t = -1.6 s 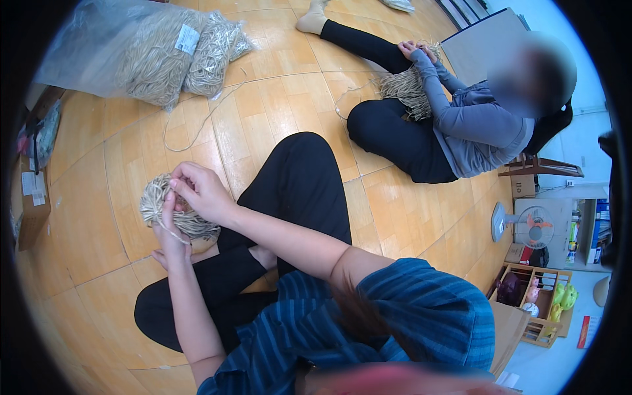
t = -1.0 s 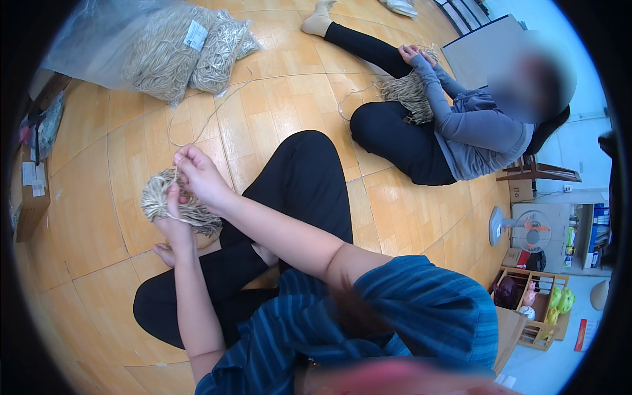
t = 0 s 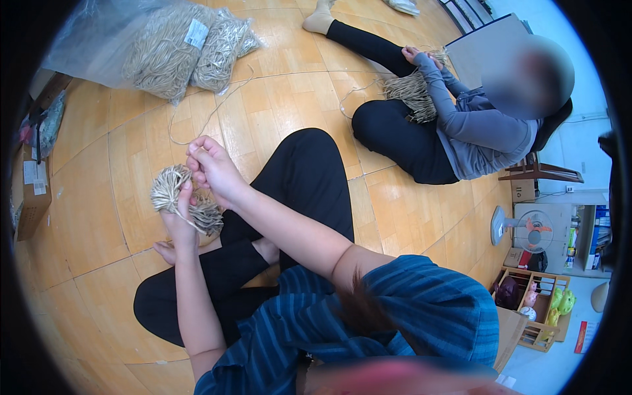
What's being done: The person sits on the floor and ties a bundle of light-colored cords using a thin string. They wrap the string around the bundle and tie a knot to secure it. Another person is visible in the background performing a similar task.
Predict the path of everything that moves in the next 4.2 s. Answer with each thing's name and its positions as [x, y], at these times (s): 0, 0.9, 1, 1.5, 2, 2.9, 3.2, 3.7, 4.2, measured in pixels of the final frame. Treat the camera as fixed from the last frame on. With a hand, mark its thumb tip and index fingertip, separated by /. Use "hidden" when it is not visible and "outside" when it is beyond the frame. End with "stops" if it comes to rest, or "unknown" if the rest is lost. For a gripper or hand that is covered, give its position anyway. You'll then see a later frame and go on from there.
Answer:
bundle of light-colored cords: [184, 199] [186, 195] [184, 196] [186, 197] [181, 197] [180, 202] [179, 206] [171, 207] [172, 205]
left hand: [187, 183]/[182, 176] [196, 181]/[192, 177] [200, 181]/[194, 177] [204, 181]/[196, 173] [192, 177]/[189, 175] [168, 180]/[181, 166] [164, 184]/[175, 179] [147, 185]/[155, 183] [162, 189]/[168, 176]
right hand: [193, 147]/[191, 153] [201, 138]/[201, 138] [201, 136]/[201, 137] [197, 131]/[196, 132] [196, 126]/[193, 129] [169, 127]/[168, 135] [174, 112]/[163, 122] [191, 176]/[190, 172] [183, 181]/[180, 180]

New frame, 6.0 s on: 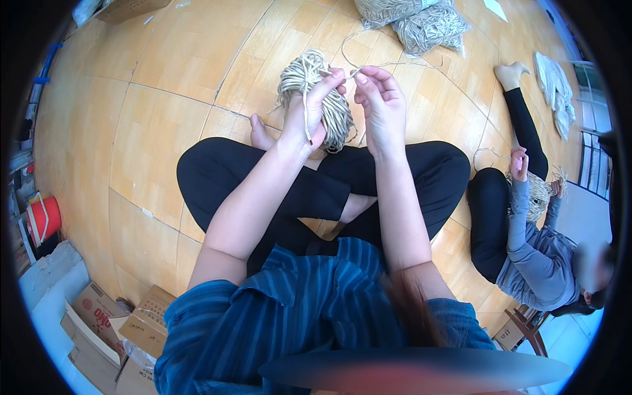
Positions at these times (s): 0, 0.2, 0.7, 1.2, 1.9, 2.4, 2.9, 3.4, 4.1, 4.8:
left hand: [336, 74]/[334, 72] [335, 72]/[332, 69] [338, 77]/[340, 74] [319, 72]/[330, 72] [318, 72]/[331, 67] [346, 81]/[347, 79] [336, 71]/[336, 75] [339, 77]/[342, 75] [346, 83]/[347, 82] [340, 81]/[343, 86]
right hand: [361, 76]/[366, 68] [357, 77]/[357, 74] [355, 71]/[349, 71] [336, 72]/[327, 76] [335, 70]/[330, 73] [356, 71]/[349, 71] [362, 66]/[349, 65] [373, 69]/[364, 67] [362, 64]/[354, 63] [355, 63]/[350, 62]

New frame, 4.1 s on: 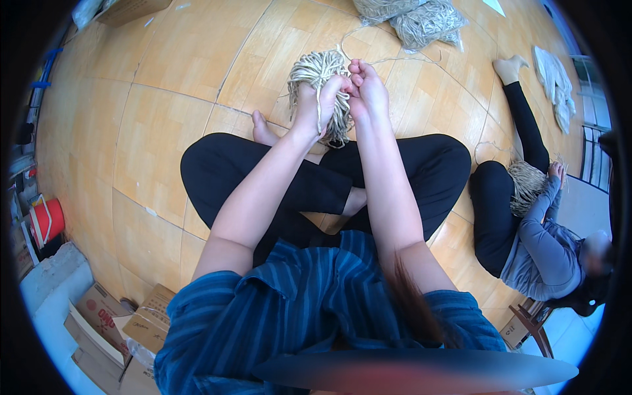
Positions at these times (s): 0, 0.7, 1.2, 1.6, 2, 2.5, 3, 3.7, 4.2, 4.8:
left hand: [345, 80]/[347, 79] [340, 79]/[343, 84] [334, 68]/[332, 64] [344, 69]/[348, 69] [340, 68]/[341, 68] [350, 74]/[346, 73] [350, 75]/[345, 74] [352, 78]/[350, 76] [331, 62]/[344, 67] [336, 63]/[344, 68]
right hand: [361, 62]/[353, 61] [355, 62]/[349, 61] [356, 61]/[349, 57] [368, 60]/[361, 54] [358, 75]/[354, 73] [358, 83]/[354, 91] [358, 84]/[352, 94] [360, 86]/[355, 100] [365, 93]/[360, 92] [367, 92]/[366, 89]

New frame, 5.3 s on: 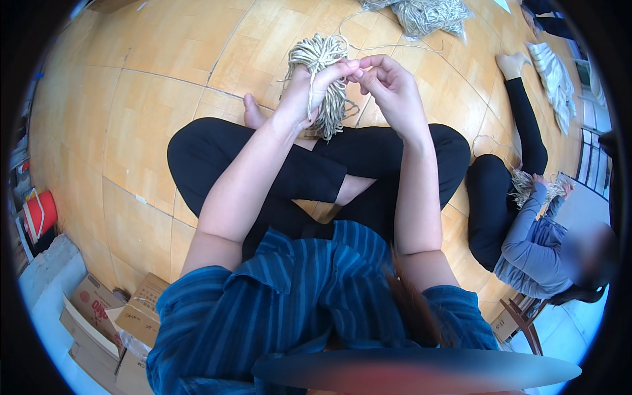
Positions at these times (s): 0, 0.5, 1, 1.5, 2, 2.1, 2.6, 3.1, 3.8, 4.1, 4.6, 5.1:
bundle of light-colored cords: [319, 83] [302, 79] [317, 86] [315, 83] [330, 86] [328, 85] [320, 82] [319, 78] [315, 74] [317, 75] [305, 74] [305, 74]
left hand: [351, 62]/[347, 62] [311, 38]/[314, 45] [338, 57]/[340, 61] [339, 57]/[344, 67] [353, 71]/[356, 74] [351, 67]/[356, 70] [347, 59]/[353, 64] [353, 56]/[353, 56] [348, 60]/[349, 58] [347, 63]/[349, 61] [330, 48]/[337, 47] [331, 49]/[331, 55]
right hand: [362, 70]/[358, 70] [388, 63]/[389, 60] [355, 65]/[360, 59] [350, 55]/[347, 63] [370, 50]/[361, 65] [365, 51]/[358, 65] [361, 54]/[345, 53] [357, 56]/[346, 51] [356, 51]/[346, 51] [356, 48]/[347, 50] [347, 40]/[337, 47] [338, 32]/[332, 40]

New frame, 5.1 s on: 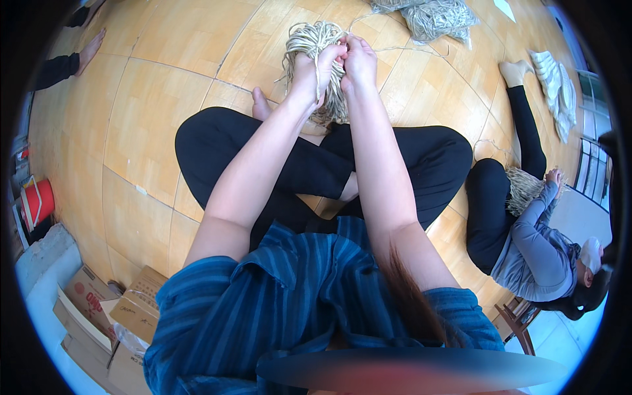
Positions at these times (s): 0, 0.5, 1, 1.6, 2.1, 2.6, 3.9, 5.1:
bundle of light-colored cords: [317, 69] [311, 65] [319, 70] [335, 76] [329, 74] [331, 76] [315, 68] [318, 64]
left hand: [343, 46]/[343, 52] [330, 37]/[327, 45] [334, 38]/[325, 51] [352, 39]/[343, 54] [345, 37]/[336, 51] [348, 41]/[339, 57] [350, 50]/[351, 52] [341, 46]/[349, 50]
right hand: [350, 32]/[344, 39] [352, 34]/[346, 44] [346, 81]/[345, 94] [407, 78]/[408, 98] [409, 65]/[412, 84] [410, 63]/[409, 82] [359, 52]/[348, 46] [361, 40]/[347, 44]

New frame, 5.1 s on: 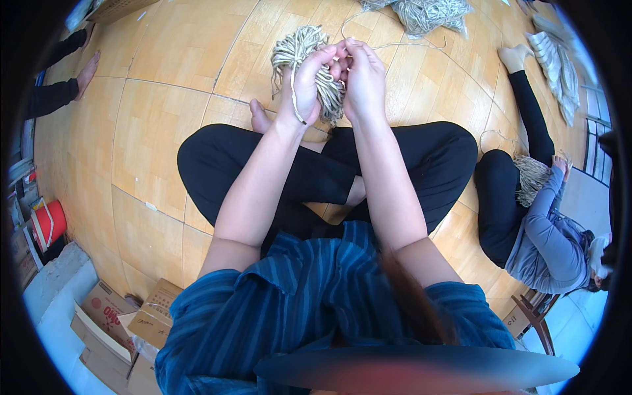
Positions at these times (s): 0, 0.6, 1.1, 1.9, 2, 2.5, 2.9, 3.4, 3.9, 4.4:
bundle of light-colored cords: [309, 72] [304, 75] [320, 90] [315, 87] [316, 83] [321, 84] [318, 80] [309, 80] [300, 83] [312, 86]
left hand: [330, 51]/[339, 54] [327, 51]/[330, 49] [339, 76]/[336, 70] [324, 56]/[331, 61] [323, 53]/[330, 59] [331, 58]/[336, 68] [320, 51]/[335, 53] [322, 48]/[331, 53] [297, 44]/[301, 53] [295, 45]/[297, 55]
right hand: [351, 42]/[336, 47] [349, 41]/[335, 42] [386, 32]/[379, 34] [394, 45]/[380, 41] [401, 43]/[388, 39] [367, 55]/[357, 51] [376, 52]/[365, 48] [484, 60]/[470, 53] [592, 167]/[588, 160] unknown

